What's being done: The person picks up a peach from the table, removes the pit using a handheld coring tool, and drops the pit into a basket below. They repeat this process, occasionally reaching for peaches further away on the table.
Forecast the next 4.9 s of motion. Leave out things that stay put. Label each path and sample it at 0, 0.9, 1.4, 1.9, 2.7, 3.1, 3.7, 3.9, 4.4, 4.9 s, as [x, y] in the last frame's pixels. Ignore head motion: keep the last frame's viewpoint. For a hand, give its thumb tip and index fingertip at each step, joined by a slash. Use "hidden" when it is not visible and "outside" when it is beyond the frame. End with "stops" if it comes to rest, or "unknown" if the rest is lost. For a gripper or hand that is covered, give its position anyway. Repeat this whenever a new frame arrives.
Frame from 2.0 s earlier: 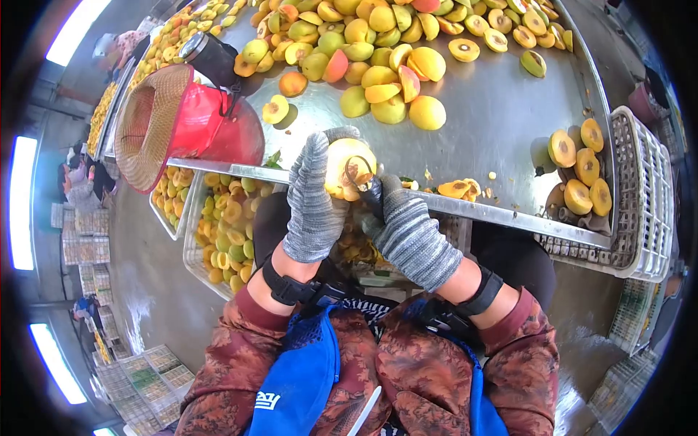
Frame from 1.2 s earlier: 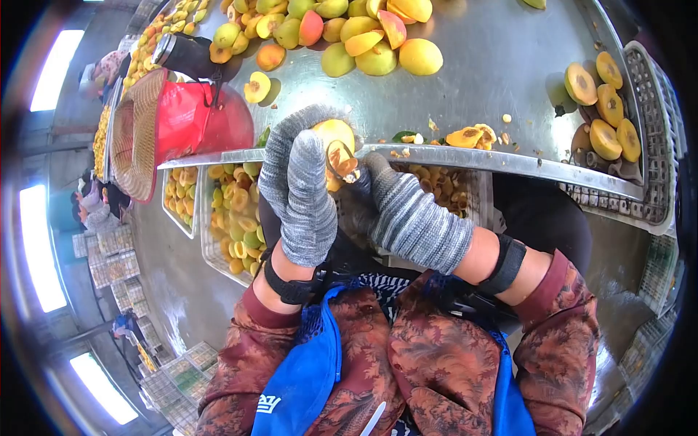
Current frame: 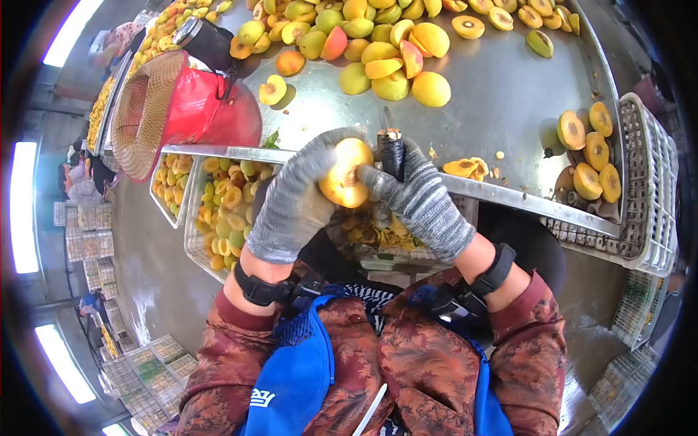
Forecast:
black-handled coring tool: [390, 153] [357, 199] [359, 210] [362, 212] [358, 223] [358, 230] [349, 240] [349, 242] [348, 235] [340, 231]
yellow peach half: [347, 173] [328, 190] [333, 194] [343, 180] [346, 186] [342, 195] [335, 208] [336, 207] [340, 203] [325, 196]
left hand: [328, 145]/[351, 133] [344, 192]/[336, 152] [343, 197]/[341, 157] [353, 175]/[348, 150] [357, 181]/[355, 152] [360, 175]/[373, 178] [350, 178]/[368, 187] [346, 175]/[365, 184] [361, 166]/[374, 188] [319, 171]/[353, 166]
right hand: [365, 173]/[379, 153] [358, 208]/[362, 182] [363, 218]/[362, 202] [356, 240]/[356, 193] [348, 249]/[357, 208] [339, 258]/[337, 225] [334, 275]/[344, 271] [333, 279]/[342, 273] [334, 271]/[345, 272] [329, 268]/[338, 271]

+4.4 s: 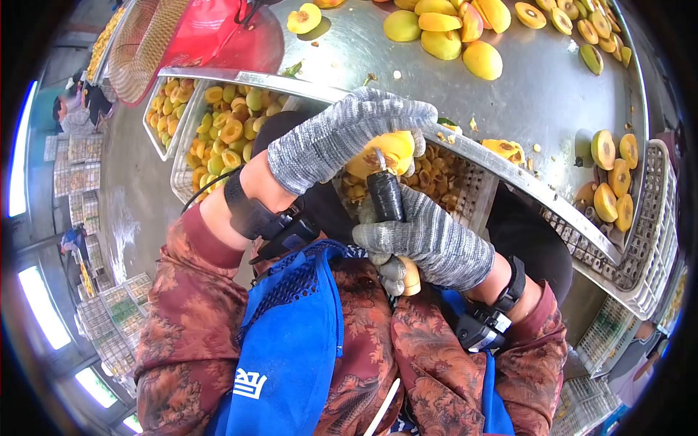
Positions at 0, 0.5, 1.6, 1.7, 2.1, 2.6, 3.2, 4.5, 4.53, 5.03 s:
black-handled coring tool: [385, 194] [382, 187] [392, 186] [392, 183] [403, 176] [388, 175] [408, 139] [386, 144] [388, 141] [378, 146]
yellow peach half: [382, 153] [376, 139] [395, 129] [393, 125] [231, 121] hidden hidden hidden hidden hidden
small pale yellow peach half: [304, 19] [304, 19] [304, 19] [304, 19] [304, 19] [303, 18] [363, 85] [459, 140] [456, 140] [431, 149]
left hand: [423, 115]/[422, 144] [385, 104]/[412, 112] [400, 82]/[423, 99] [403, 86]/[415, 93] [242, 101]/[236, 90] [298, 17]/[279, 3] [375, 61]/[385, 55] [446, 81]/[443, 108] [443, 84]/[438, 108] [433, 97]/[421, 121]
right hand: [362, 235]/[370, 238] [363, 233]/[368, 237] [367, 213]/[372, 171] [374, 202]/[387, 148] [420, 185]/[419, 170] [386, 188]/[397, 169] [374, 157]/[402, 119] [399, 147]/[396, 124] [396, 149]/[393, 126] [369, 170]/[354, 146]

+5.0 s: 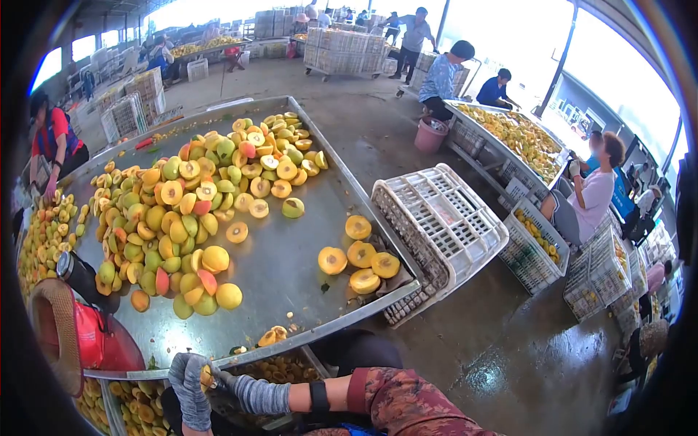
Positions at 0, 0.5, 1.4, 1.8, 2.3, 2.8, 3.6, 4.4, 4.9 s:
black-handled coring tool: [221, 381] [212, 377] [223, 384] [223, 386] [213, 387] [241, 391] [224, 378] [223, 373] [224, 381]
small pale yellow peach half: [206, 377] [196, 354] [204, 366] [204, 370] [196, 369] hidden hidden hidden hidden
yellow-green peach half: [183, 306] [183, 306] [183, 306] [183, 306] [183, 306] [183, 306] [177, 312] [196, 364] [201, 369]
left hand: [192, 359]/[200, 368] [193, 349]/[190, 341] [200, 350]/[205, 350] [204, 349]/[214, 356] [176, 345]/[204, 358] [136, 378]/[128, 371] [179, 309]/[176, 295] [173, 351]/[190, 342] [197, 364]/[191, 352]
right hand: [228, 397]/[211, 389] [213, 394]/[202, 368] [219, 403]/[205, 384] [221, 407]/[216, 397] [218, 405]/[224, 407] [255, 388]/[248, 382] [227, 388]/[223, 374] [229, 389]/[215, 362] [226, 397]/[215, 356]

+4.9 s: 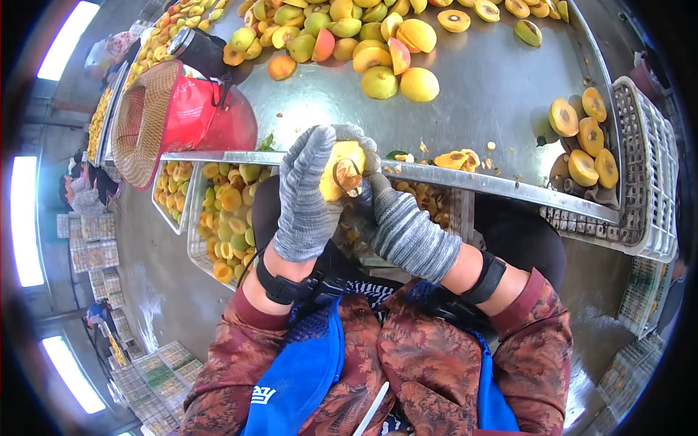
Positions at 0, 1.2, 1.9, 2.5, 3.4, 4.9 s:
black-handled coring tool: [362, 196] [359, 215] [360, 215] [376, 221] [394, 159] [503, 107]
yellow-green peach half: [342, 170] [351, 186] [339, 169] hidden hidden hidden
orange-yellow peach half: [372, 60] [372, 60] [372, 60] [372, 60] [340, 114] hidden
left hand: [344, 161]/[340, 138] [367, 176]/[370, 162] [330, 131]/[367, 140] [235, 130]/[230, 113] [325, 106]/[345, 100] [364, 69]/[354, 59]
right hand: [353, 219]/[369, 156] [346, 244]/[361, 186] [345, 241]/[349, 233] [399, 219]/[394, 209] [372, 176]/[390, 150] [471, 116]/[476, 101]

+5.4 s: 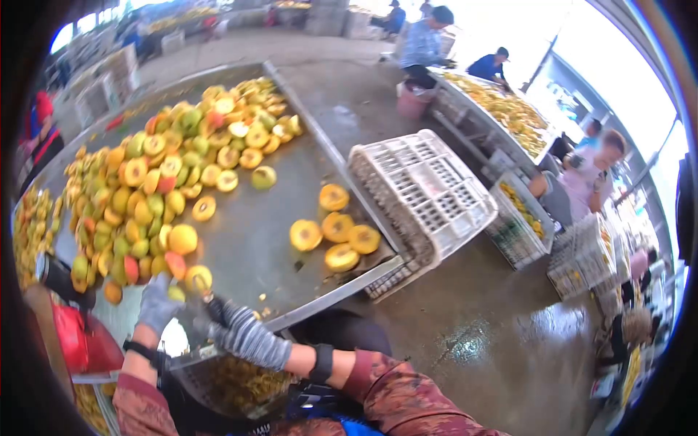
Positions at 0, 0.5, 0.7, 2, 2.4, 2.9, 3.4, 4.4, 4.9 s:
black-handled coring tool: [216, 311] [199, 334] [197, 344] [204, 366] [200, 364] [200, 351] [199, 362] [202, 384] [206, 389]
greenish-yellow peach half: [176, 293] [147, 330] [160, 334] [177, 357] [174, 358] [161, 349] [171, 359] [177, 366] [176, 369]
left hand: [180, 302]/[170, 278] [124, 314]/[141, 305] [130, 321]/[152, 310] [161, 347]/[168, 334] [154, 349]/[166, 336] [146, 350]/[149, 327] [149, 351]/[155, 336] [160, 362]/[166, 349] [175, 364]/[180, 353]
right hand: [198, 325]/[202, 301] [192, 354]/[186, 328] [189, 361]/[191, 338] [201, 371]/[196, 354] [202, 372]/[192, 356] [198, 372]/[198, 350] [203, 380]/[200, 359] [205, 403]/[193, 373] [209, 410]/[195, 380]

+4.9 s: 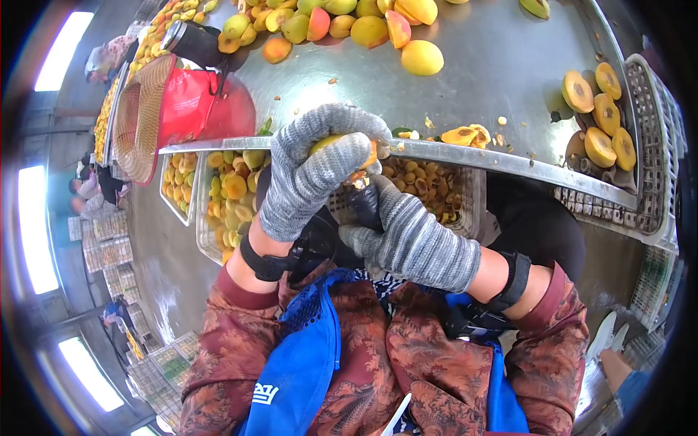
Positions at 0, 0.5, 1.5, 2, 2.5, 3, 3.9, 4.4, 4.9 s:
black-handled coring tool: [363, 201] [366, 206] [349, 207] [358, 198] [376, 192] hidden hidden hidden hidden
greenish-yellow peach half: [347, 152] [343, 148] [342, 162] [324, 156] [232, 172] hidden hidden hidden hidden
round golden peach half: [422, 58] [422, 58] [422, 58] [422, 58] [422, 58] [422, 58] [422, 58] [396, 60] [362, 39]
left hand: [357, 142]/[369, 129] [385, 150]/[382, 128] [370, 155]/[379, 153] [299, 122]/[341, 121] [244, 159]/[236, 150] [392, 87]/[399, 38] [389, 85]/[415, 56] [383, 74]/[391, 42] [336, 22]/[383, 19]
right hand: [347, 233]/[353, 181] [340, 247]/[347, 224] [342, 246]/[349, 251] [351, 218]/[356, 177] [397, 193]/[393, 182] [394, 212]/[396, 209] [385, 174]/[381, 168] [394, 169]/[388, 158] [410, 183]/[407, 164]

